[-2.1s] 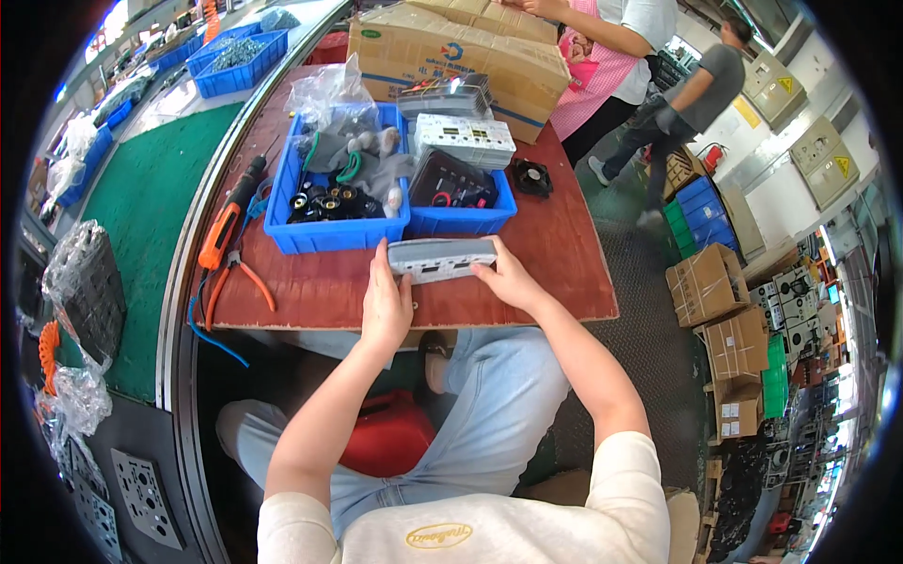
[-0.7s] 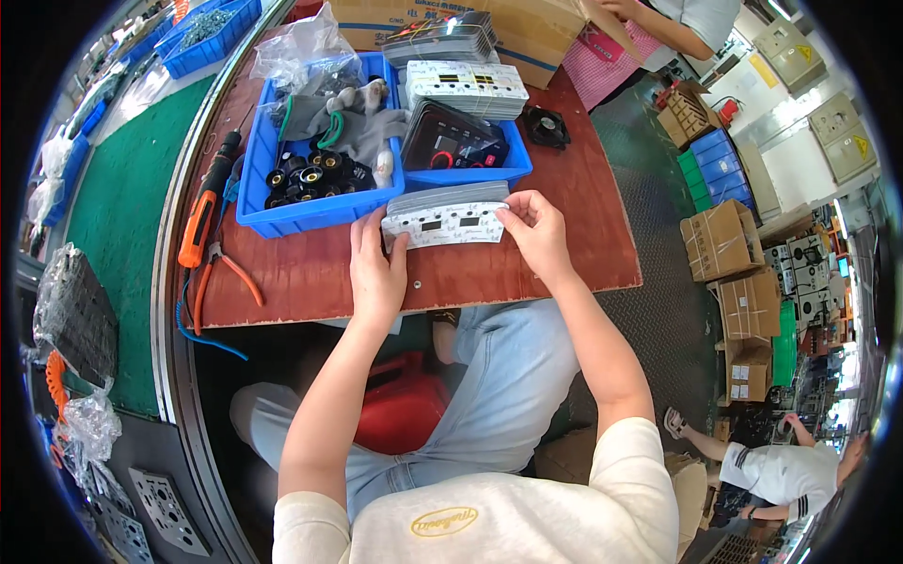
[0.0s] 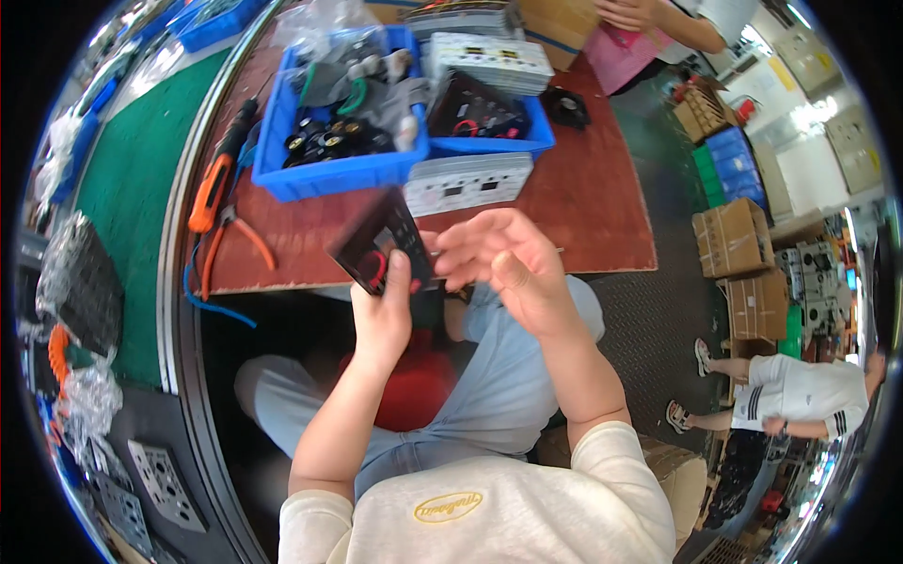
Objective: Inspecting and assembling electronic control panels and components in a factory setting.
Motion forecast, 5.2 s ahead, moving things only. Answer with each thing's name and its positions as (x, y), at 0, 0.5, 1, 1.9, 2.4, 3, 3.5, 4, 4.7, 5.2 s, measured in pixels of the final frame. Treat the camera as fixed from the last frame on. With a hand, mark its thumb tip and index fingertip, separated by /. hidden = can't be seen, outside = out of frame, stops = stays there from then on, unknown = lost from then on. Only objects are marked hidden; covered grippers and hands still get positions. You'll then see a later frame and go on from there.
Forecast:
black panel overlay with red dials: (381, 244) (374, 265) (376, 261) (419, 239) (474, 272) (446, 302) (401, 326) (387, 324) (386, 367) (345, 268)
left hand: (407, 258)/(410, 227) (402, 288)/(412, 270) (410, 286)/(411, 272) (395, 287)/(399, 272) (379, 260)/(392, 263) (394, 283)/(409, 281) (389, 295)/(394, 289) (393, 293)/(399, 284) (397, 296)/(406, 289) (345, 330)/(346, 325)
right hand: (481, 249)/(469, 230) (448, 261)/(446, 269) (437, 276)/(438, 271) (436, 253)/(434, 243) (500, 303)/(501, 294) (486, 311)/(483, 311) (413, 300)/(408, 291) (413, 296)/(412, 281) (425, 284)/(411, 270) (370, 237)/(369, 222)

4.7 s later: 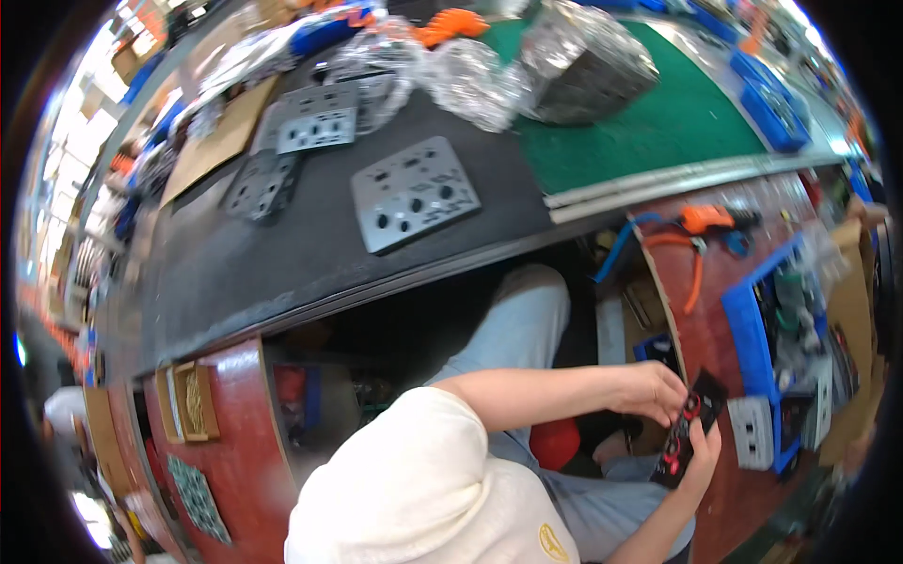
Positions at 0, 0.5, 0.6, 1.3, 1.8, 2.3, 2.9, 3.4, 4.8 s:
black panel overlay with red dials: (689, 430) (716, 365) (714, 357) (740, 365) stops
black panel overlay with red dials: hidden hidden hidden hidden (739, 403) (736, 432) (690, 422) (681, 424) (699, 425)
left hand: (679, 397)/(682, 401) (638, 365)/(643, 365) (635, 364)/(640, 364) (648, 378)/(656, 382) (667, 378)/(670, 390) (684, 383)/(672, 415) (684, 418)/(685, 422) (681, 403)/(684, 405) (670, 412)/(676, 414)
right hand: (695, 415)/(694, 398) (705, 356)/(706, 347) (700, 352)/(705, 345) (746, 417)/(757, 412) (744, 417)/(754, 418) (738, 447)/(747, 449) (712, 423)/(714, 413) (698, 422)/(703, 414) (726, 417)/(727, 410)

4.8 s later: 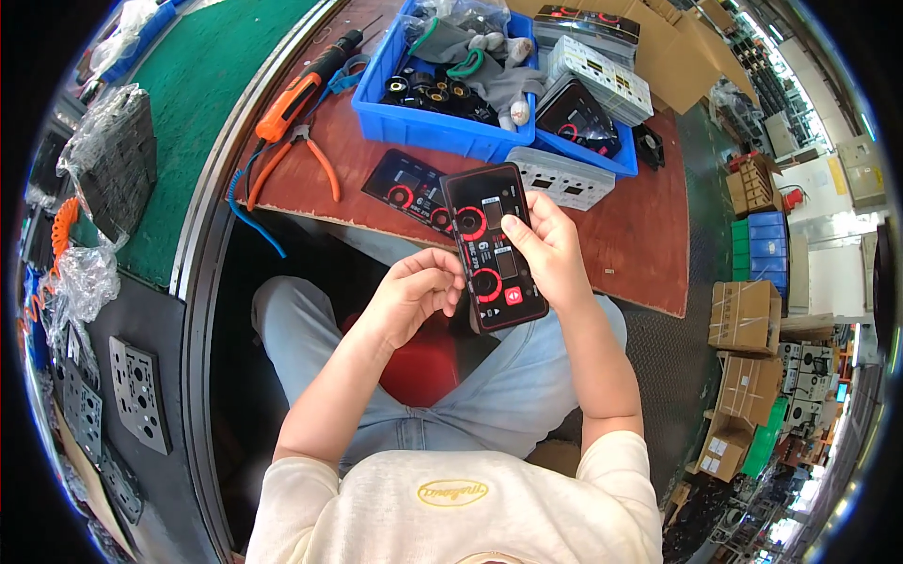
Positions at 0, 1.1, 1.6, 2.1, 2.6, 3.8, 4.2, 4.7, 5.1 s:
black panel overlay with red dials: (494, 247) (490, 242) (510, 201) (421, 196) stops
left hand: (446, 274)/(454, 269) (454, 263)/(478, 261) (434, 258)/(443, 262) (393, 257)/(403, 274) (425, 263)/(431, 274) (446, 265)/(449, 278) (445, 268)/(449, 280) (422, 262)/(429, 267) (427, 258)/(432, 263)
right hand: (506, 217)/(501, 208) (502, 216)/(503, 211) (515, 181)/(514, 166) (431, 182)/(431, 157) (551, 184)/(559, 170) (551, 182)/(556, 172) (549, 188)/(559, 181) (546, 177)/(548, 170) (542, 202)/(540, 202)

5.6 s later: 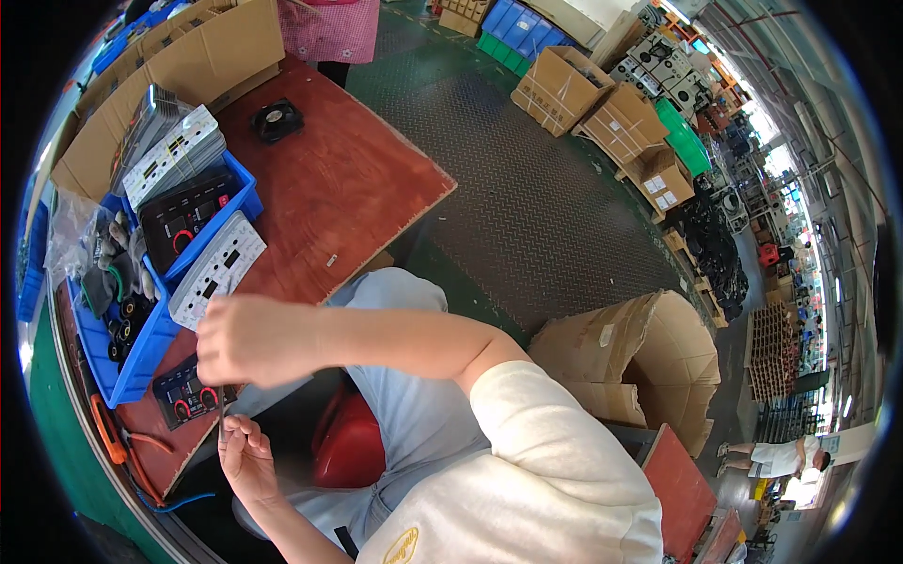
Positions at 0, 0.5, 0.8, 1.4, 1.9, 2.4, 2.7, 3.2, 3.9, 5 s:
black panel overlay with red dials: (205, 324) (209, 374) (214, 403) (224, 396) (220, 402) (217, 388) stops
black panel overlay with red dials: hidden (224, 389) (213, 385) (225, 389) (226, 390) (218, 321) (223, 330) (233, 334) stops
left hand: (232, 430)/(232, 420) (217, 415)/(223, 406) (217, 421)/(229, 410) (237, 415)/(235, 395) (237, 412)/(246, 405) (222, 412)/(233, 409) (223, 412)/(234, 408) (235, 412)/(233, 403) (232, 420)/(225, 403) (200, 425)/(205, 414)
right hand: (234, 376)/(231, 374) (220, 363)/(210, 335) (229, 375)/(225, 373) (234, 374)/(218, 368) (236, 375)/(217, 356) (242, 293)/(230, 285) (233, 303)/(218, 280) (237, 387)/(233, 373) stops

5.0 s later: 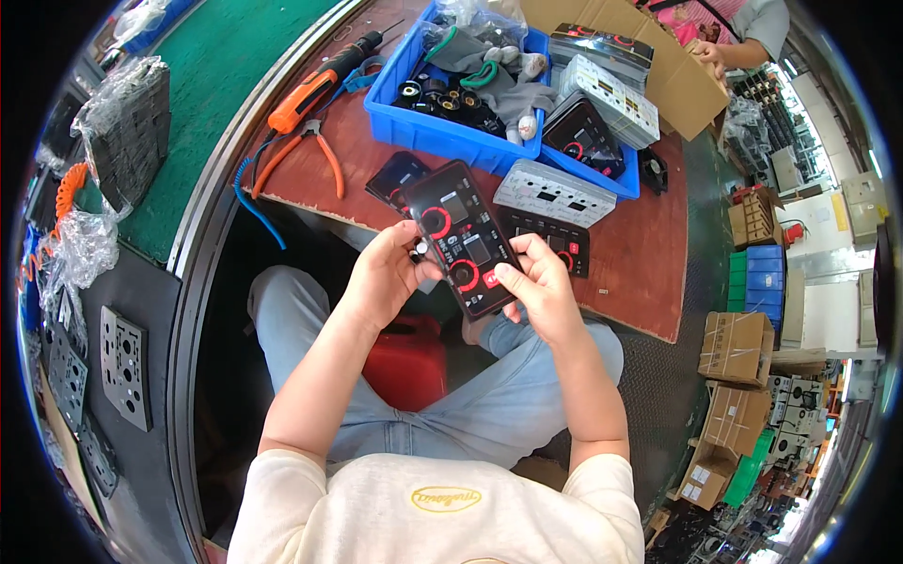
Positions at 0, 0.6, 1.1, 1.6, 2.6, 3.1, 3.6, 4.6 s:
black panel overlay with red dials: (464, 240) (466, 271) (454, 268) (460, 268) (409, 195) (388, 199) (404, 193) (404, 193)
black panel overlay with red dials: (549, 243) (549, 243) (549, 243) (549, 243) (549, 243) (549, 243) (549, 243) (542, 273)
left hand: (418, 230)/(433, 233) (428, 253)/(440, 244) (427, 249)/(439, 237) (419, 246)/(428, 246) (355, 254)/(365, 246) (343, 274)/(352, 286) (362, 299)/(374, 297) (375, 315)/(381, 311)
right hand: (501, 265)/(502, 258) (467, 277)/(466, 261) (464, 280)/(462, 258) (478, 271)/(466, 252) (449, 204)/(462, 168) (448, 205)/(455, 181) (575, 209)/(585, 199) (542, 279)/(557, 256)

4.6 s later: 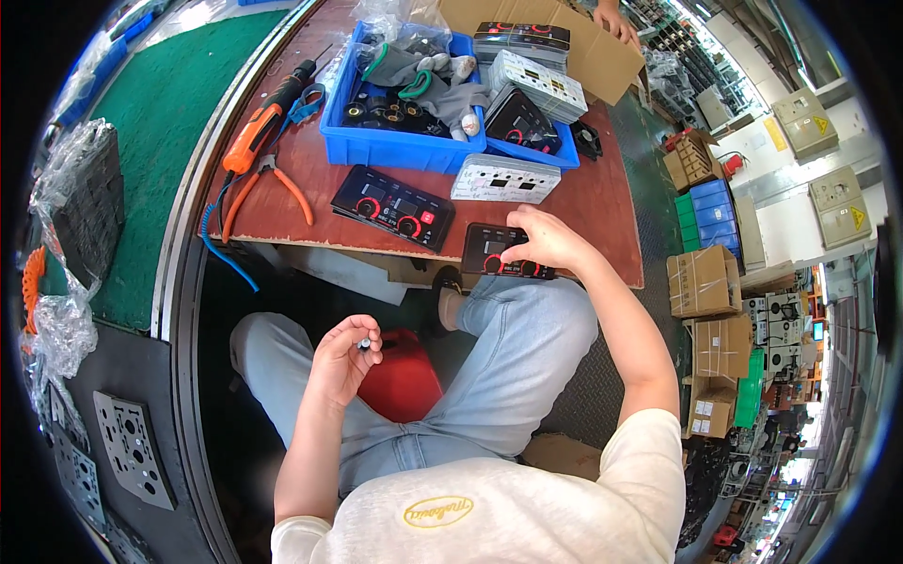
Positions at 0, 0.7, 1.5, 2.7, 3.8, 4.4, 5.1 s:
black panel overlay with red dials: (508, 251) (441, 257) (412, 272) (452, 217) (475, 258) (443, 248) (459, 237)
left hand: (365, 330)/(370, 324) (393, 262)/(404, 254) (394, 257)/(401, 245) (399, 249)/(409, 256) (467, 271)/(468, 272) (443, 267)/(450, 265) (411, 272)/(419, 279)
right hand: (508, 258)/(516, 234) (446, 249)/(436, 239) (422, 265)/(421, 249) (455, 201)/(447, 200) (479, 231)/(477, 206) (452, 226)/(445, 210) (476, 209)/(468, 206)

